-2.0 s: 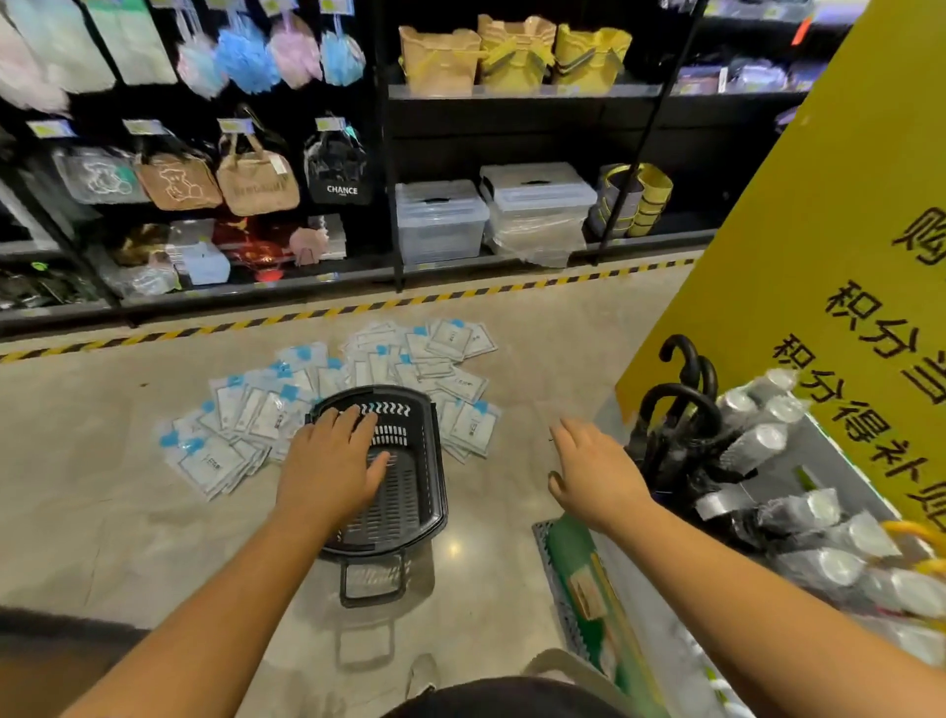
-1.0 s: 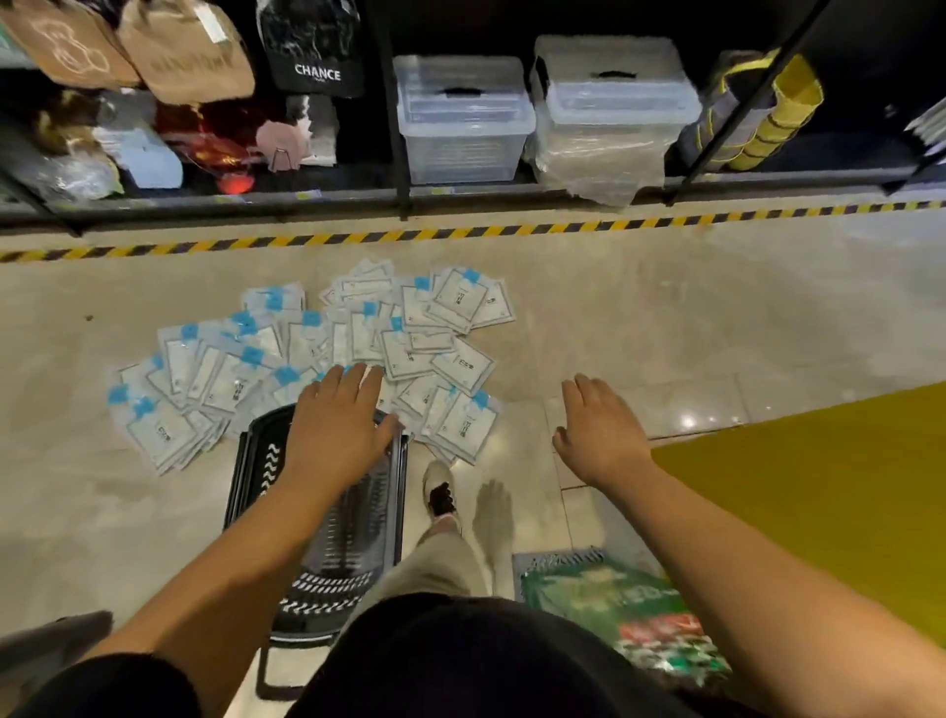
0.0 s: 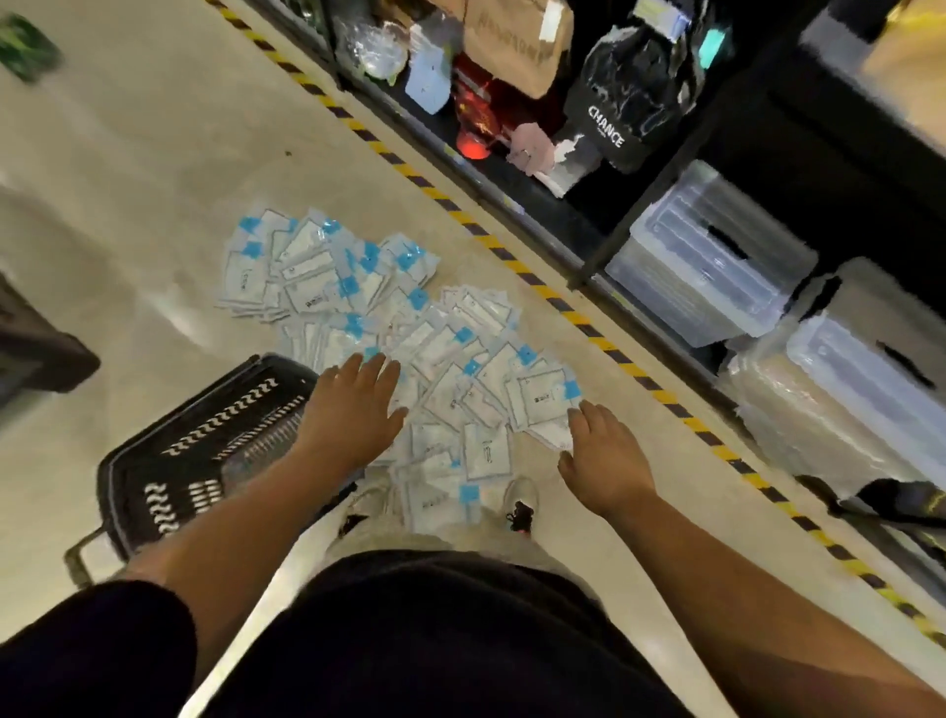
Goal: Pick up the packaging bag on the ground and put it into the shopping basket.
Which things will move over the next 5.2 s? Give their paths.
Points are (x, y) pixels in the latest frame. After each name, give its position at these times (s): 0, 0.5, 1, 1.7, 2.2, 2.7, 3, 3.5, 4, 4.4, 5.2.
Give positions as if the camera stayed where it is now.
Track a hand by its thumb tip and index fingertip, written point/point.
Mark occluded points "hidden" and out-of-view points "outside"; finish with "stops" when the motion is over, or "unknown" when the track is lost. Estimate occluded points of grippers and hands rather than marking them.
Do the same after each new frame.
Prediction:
white packet with blue tab: (542, 395) (542, 395) (542, 395) (572, 425) (546, 326) (383, 271) (259, 359) (268, 459) (309, 444) stops
white packet with blue tab: hidden hidden hidden (534, 392) (494, 320) (328, 308) (209, 416) (225, 492) (250, 485) (273, 486) (273, 480)
left hand: (403, 406)/(390, 358) (505, 385)/(495, 360) (500, 392)/(503, 373) (519, 380)/(515, 377) (473, 322)/(468, 328) (306, 329)/(306, 338) (204, 435)/(199, 432) (213, 499)/(202, 502) (225, 499)/(220, 500) (261, 498)/(243, 499) (286, 495)/(248, 464)
right hand: (562, 453)/(572, 409) (620, 423)/(627, 402) (546, 420)/(547, 402) (577, 434)/(588, 438) (555, 330)/(558, 324) (395, 275)/(398, 266) (279, 347)/(280, 338) (278, 447)/(277, 434) (317, 432)/(323, 423) (327, 432)/(310, 413) (337, 453)/(293, 434)

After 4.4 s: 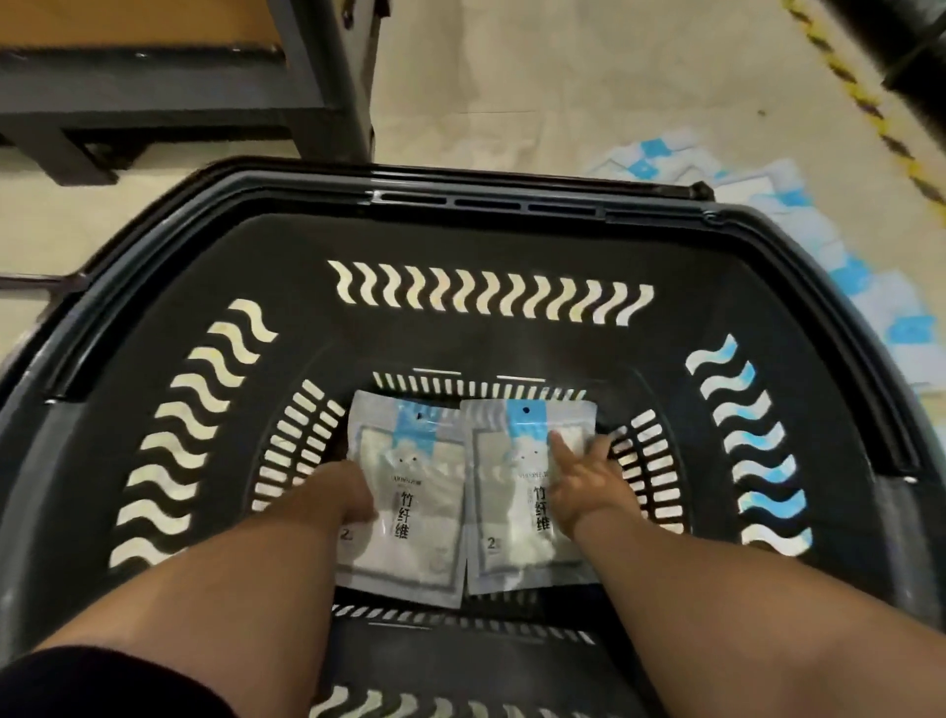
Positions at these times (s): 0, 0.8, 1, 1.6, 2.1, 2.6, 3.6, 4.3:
white packet with blue tab: hidden hidden hidden hidden hidden hidden (926, 678) outside
left hand: (374, 504)/(348, 474) (410, 538)/(406, 426) (408, 544)/(406, 435) (404, 392)/(397, 382) outside outside (906, 644)/(883, 638) (914, 561)/(903, 572)
right hand: (569, 495)/(561, 435) (554, 552)/(510, 445) (598, 517)/(517, 445) (548, 362)/(526, 321) outside outside outside outside

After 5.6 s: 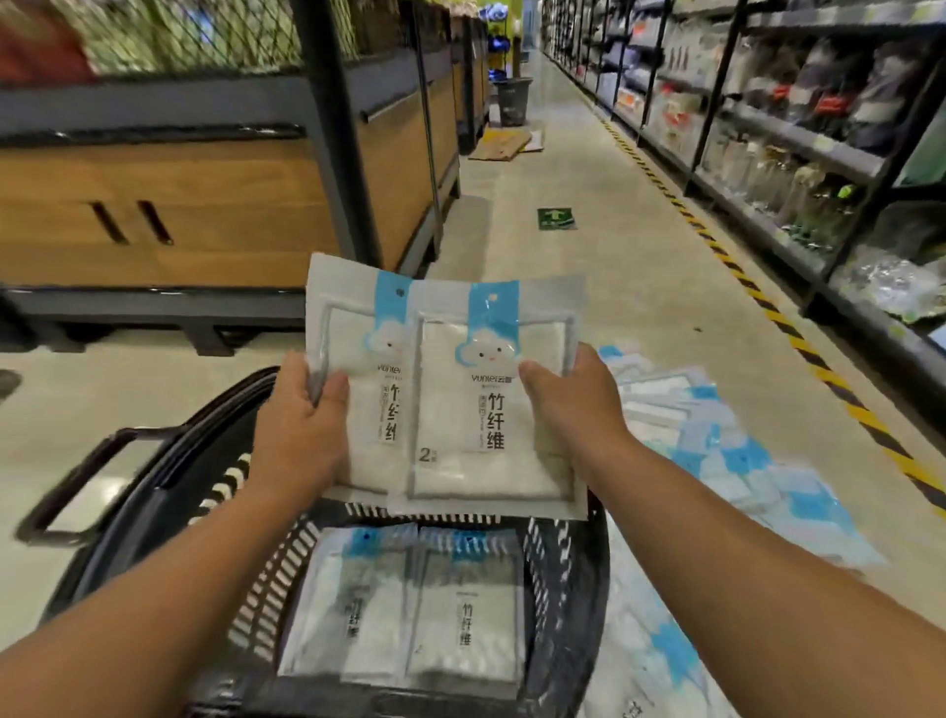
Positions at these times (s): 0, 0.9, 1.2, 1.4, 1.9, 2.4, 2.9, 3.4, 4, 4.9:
white packet with blue tab: (491, 397) (460, 587) (462, 593) (462, 602) (455, 599) (463, 615) stops
white packet with blue tab: (372, 382) (359, 563) (357, 579) (355, 588) (353, 584) (354, 607) stops
left hand: (347, 365)/(341, 375) (342, 536)/(334, 536) (319, 565)/(312, 565) (323, 577)/(304, 562) (369, 620)/(393, 543) (353, 622)/(393, 548) (357, 519)/(357, 498) (449, 421)/(441, 384) (824, 502)/(804, 437) outside
right hand: (529, 357)/(544, 354) (472, 564)/(484, 571) (474, 563)/(501, 560) (478, 598)/(510, 537) (437, 617)/(450, 546) (461, 663)/(453, 556) (466, 515)/(466, 487) (581, 407)/(571, 359) outside outside

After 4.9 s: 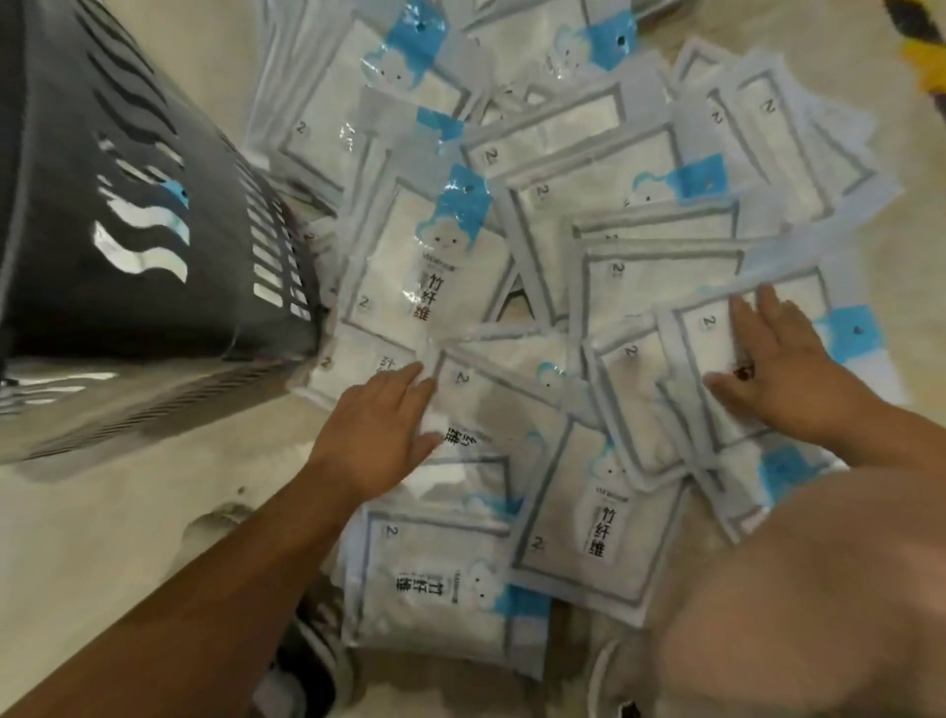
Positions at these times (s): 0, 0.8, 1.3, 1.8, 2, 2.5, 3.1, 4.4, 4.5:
white packet with blue tab: (766, 352) (661, 355) (634, 344) (662, 217) (739, 8) hidden outside (207, 283) (206, 284)
white packet with blue tab: (488, 415) (458, 404) (474, 353) (477, 228) (466, 11) hidden outside (69, 335) (58, 337)
left hand: (440, 442)/(422, 396) (403, 381)/(373, 391) (447, 374)/(429, 349) (419, 224)/(425, 226) (393, 31)/(408, 34) unknown
right hand: (707, 379)/(738, 301) (622, 390)/(685, 289) (654, 347)/(735, 299) (729, 172)/(735, 170) outside unknown

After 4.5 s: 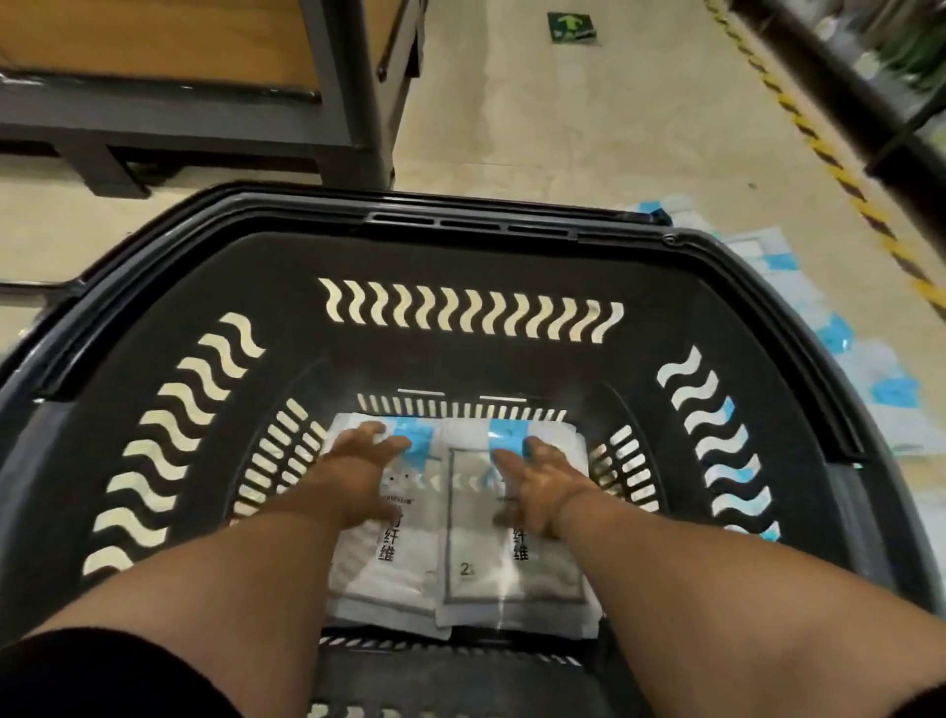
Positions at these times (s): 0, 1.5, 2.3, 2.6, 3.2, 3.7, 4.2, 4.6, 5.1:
white packet with blue tab: (514, 521) (535, 538) stops
left hand: (398, 520)/(409, 439) (655, 271)/(617, 191) (926, 595)/(902, 518) (783, 693)/(764, 614) outside (766, 661)/(720, 643) (914, 579)/(911, 593) outside (922, 133)/(888, 178)
right hand: (502, 516)/(495, 448) (925, 232)/(865, 146) outside outside outside outside outside outside outside

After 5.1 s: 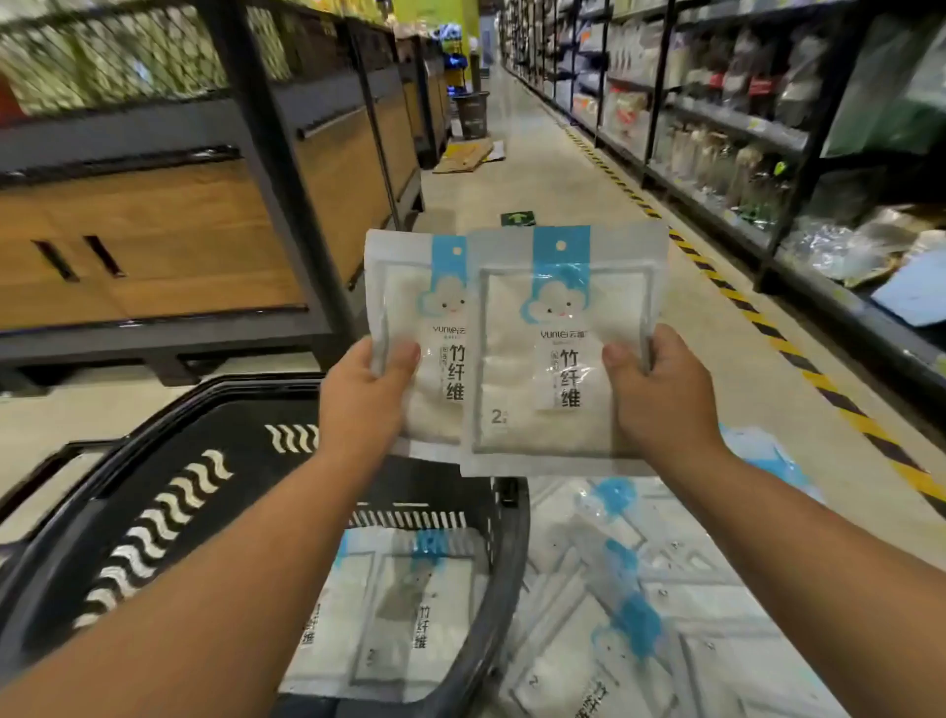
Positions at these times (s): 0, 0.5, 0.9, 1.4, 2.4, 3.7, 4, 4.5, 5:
white packet with blue tab: (562, 349) (326, 453) (389, 559) (405, 590) (417, 613) (433, 615) hidden hidden hidden
white packet with blue tab: (429, 346) (204, 469) (278, 552) (312, 580) (324, 612) (361, 617) hidden hidden hidden
left hand: (419, 340)/(418, 356) (225, 454)/(229, 460) (271, 541)/(252, 559) (294, 557)/(267, 558) (313, 640)/(338, 556) (507, 398)/(489, 343) (657, 443)/(639, 379) (751, 672)/(736, 595) outside
right hand: (621, 344)/(629, 361) (387, 422)/(389, 421) (422, 527)/(436, 526) (441, 567)/(462, 571) (403, 663)/(415, 558) (630, 379)/(632, 331) (833, 453)/(834, 392) outside outside

